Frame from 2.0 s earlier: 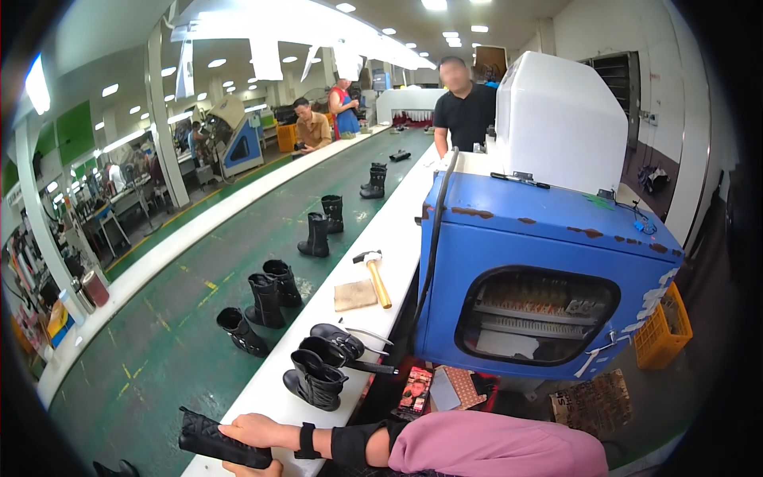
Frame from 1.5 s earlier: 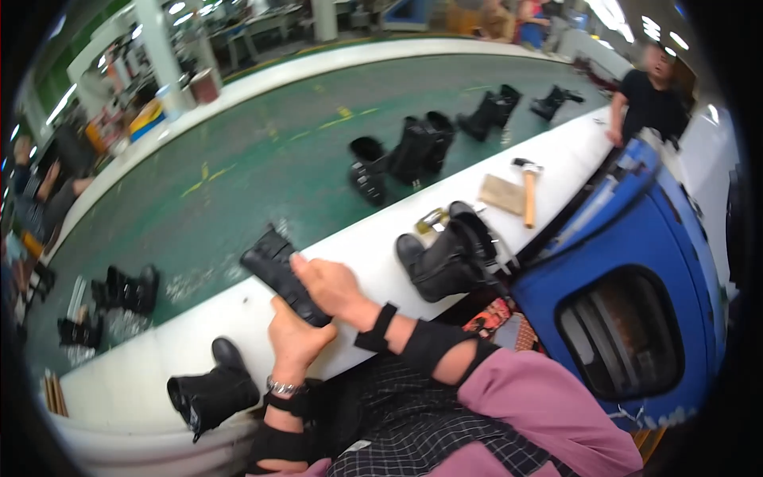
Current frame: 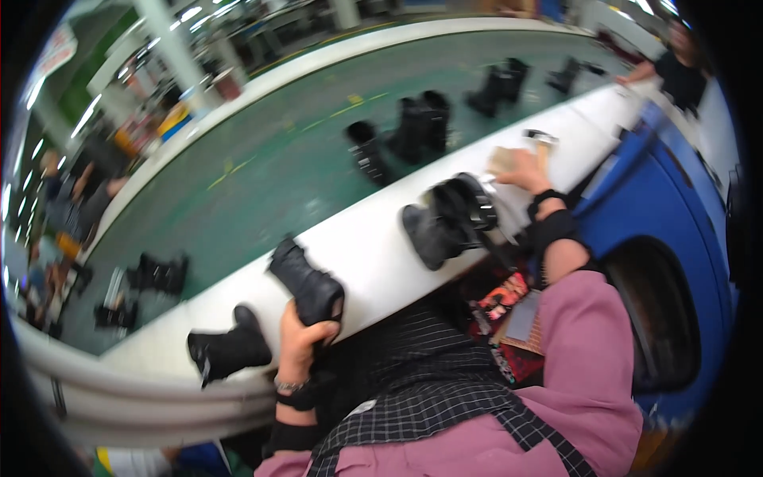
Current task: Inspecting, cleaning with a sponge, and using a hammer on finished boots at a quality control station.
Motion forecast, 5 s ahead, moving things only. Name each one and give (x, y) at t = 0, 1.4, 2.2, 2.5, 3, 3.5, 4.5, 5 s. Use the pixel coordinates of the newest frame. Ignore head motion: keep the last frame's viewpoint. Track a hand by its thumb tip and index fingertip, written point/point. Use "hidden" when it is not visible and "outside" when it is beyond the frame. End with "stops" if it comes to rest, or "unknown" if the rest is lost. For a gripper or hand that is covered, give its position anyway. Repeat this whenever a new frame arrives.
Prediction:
black quilted boot: (308, 284) (306, 321) (305, 324) (306, 323) (293, 289) (308, 283) (302, 283) (297, 285)
flat beige sponge pad: (505, 162) (335, 294) (332, 307) (336, 309) (327, 269) (329, 266) (333, 261) (329, 256)
left hand: (333, 324)/(318, 293) (359, 348)/(312, 333) (368, 338)/(315, 332) (372, 342)/(319, 334) (341, 324)/(294, 309) (345, 320)/(310, 304) (343, 318)/(308, 305) (338, 317)/(302, 304)
right hand: (497, 179)/(509, 158) (336, 309)/(335, 290) (293, 321)/(325, 312) (302, 327)/(324, 311) (294, 250)/(294, 282) (310, 258)/(330, 281) (312, 264)/(326, 278) (301, 257)/(324, 278)

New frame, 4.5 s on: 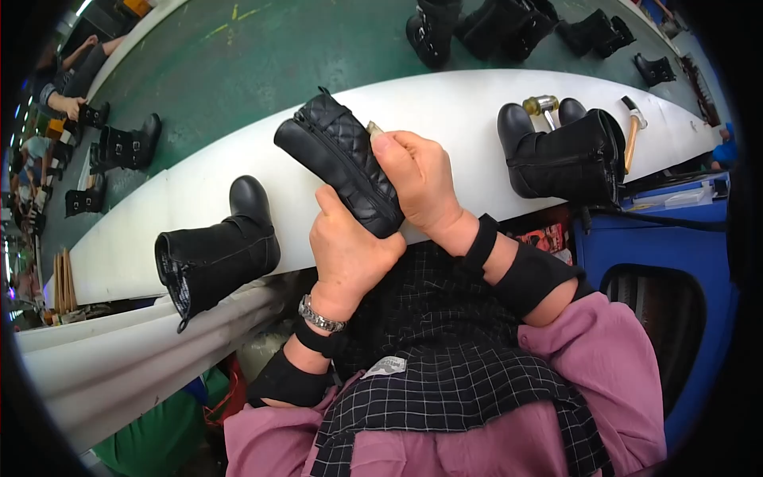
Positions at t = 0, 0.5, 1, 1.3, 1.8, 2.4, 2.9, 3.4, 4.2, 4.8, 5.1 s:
black quilted boot: (341, 163) (332, 164) (341, 168) (347, 120) (416, 94) (422, 65) (431, 11) (419, 14) (307, 178) (333, 170) (315, 177)
flat beige sponge pad: (381, 140) (379, 132) (377, 124) (418, 140) (427, 150) stops
left hand: (390, 225)/(345, 197) (384, 221)/(334, 193) (382, 228)/(340, 180) (363, 232)/(366, 138) (422, 195)/(419, 145) (400, 161)/(354, 119) (450, 187)/(397, 109) (426, 190)/(400, 131) (311, 173)/(359, 139) (321, 166)/(370, 155) (314, 174)/(366, 162)
right hand: (376, 140)/(378, 163) (358, 125)/(373, 161) (401, 132)/(392, 134) (426, 175)/(434, 145) (460, 106)/(396, 107) (429, 108)/(397, 62) (455, 3)/(394, 26) (447, 3)/(392, 29) (371, 233)/(386, 133) (524, 193)/(550, 174) (526, 181)/(544, 163)

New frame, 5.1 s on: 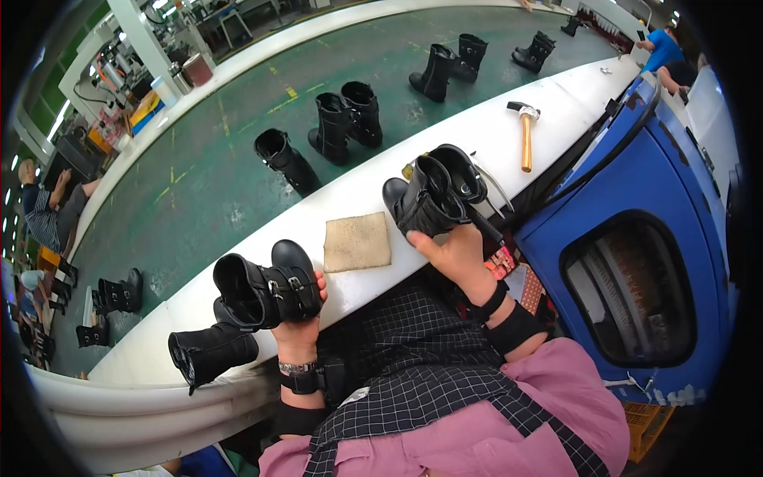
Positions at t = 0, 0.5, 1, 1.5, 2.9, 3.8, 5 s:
black quilted boot: (269, 289) (275, 280) (268, 281) (231, 276) (251, 316) stops
black quilted boot: (424, 199) (400, 172) (383, 162) (384, 165) (343, 220) (319, 273) (318, 281)
left hand: (265, 286)/(301, 268) (268, 277)/(305, 261) (264, 277)/(302, 263) (228, 284)/(263, 271) (366, 258)/(341, 225) (289, 281)/(330, 257) (377, 313)/(322, 297)
right hand: (414, 235)/(430, 212) (386, 165)/(409, 175) (372, 173)/(392, 173) (371, 167)/(396, 169) (316, 203)/(342, 214) (353, 262)/(340, 223) (334, 255)/(353, 275)

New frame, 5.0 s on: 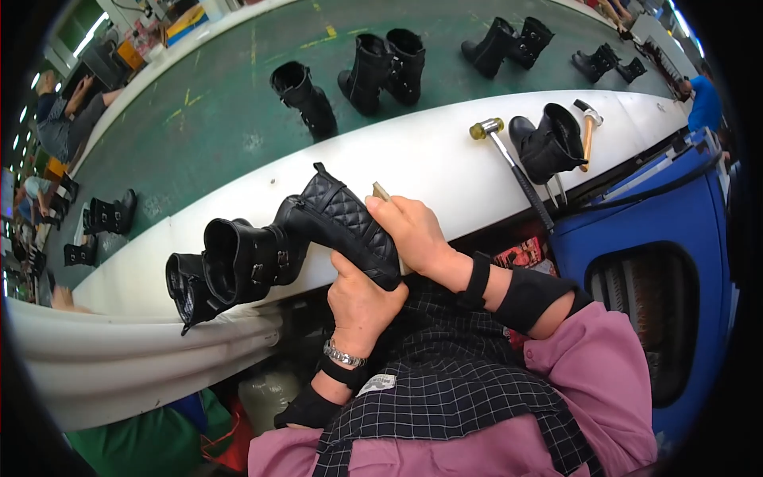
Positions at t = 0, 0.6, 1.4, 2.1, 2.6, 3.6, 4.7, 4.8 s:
black quilted boot: (346, 229) (349, 227) (353, 180) (351, 182) (368, 195) (409, 170) (411, 189) (422, 179)
black quilted boot: (547, 144) (547, 144) (547, 144) (547, 144) (547, 144) (547, 144) (550, 115) (545, 102)
flat beige sponge pad: (384, 197) (386, 210) (380, 155) (377, 154) (435, 160) (479, 180) stops
left hand: (399, 279)/(343, 248) (399, 277)/(351, 246) (388, 248)/(355, 218) (384, 244)/(347, 213) (382, 259)/(359, 198) (367, 227)/(384, 193) (413, 235)/(395, 165) (418, 227)/(394, 151)
right hand: (371, 203)/(384, 230) (380, 219)/(380, 220) (389, 169)/(382, 190) (384, 168)/(377, 183) (420, 169)/(434, 153) (385, 242)/(401, 194) (564, 103)/(557, 113) (562, 87)/(551, 100)

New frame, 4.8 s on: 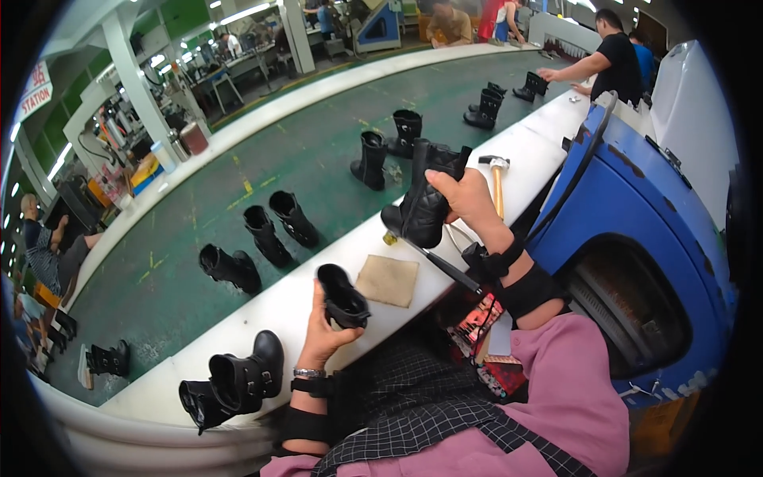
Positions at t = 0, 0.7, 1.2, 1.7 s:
black quilted boot: (424, 194) (267, 206) (247, 276) (283, 323)
left hand: (361, 331)/(328, 278) (293, 290)/(245, 269) (285, 313)/(265, 288) (297, 363)/(308, 333)
right hand: (431, 175)/(431, 188) (249, 196)/(277, 205) (251, 218)/(264, 248) (393, 309)/(379, 266)

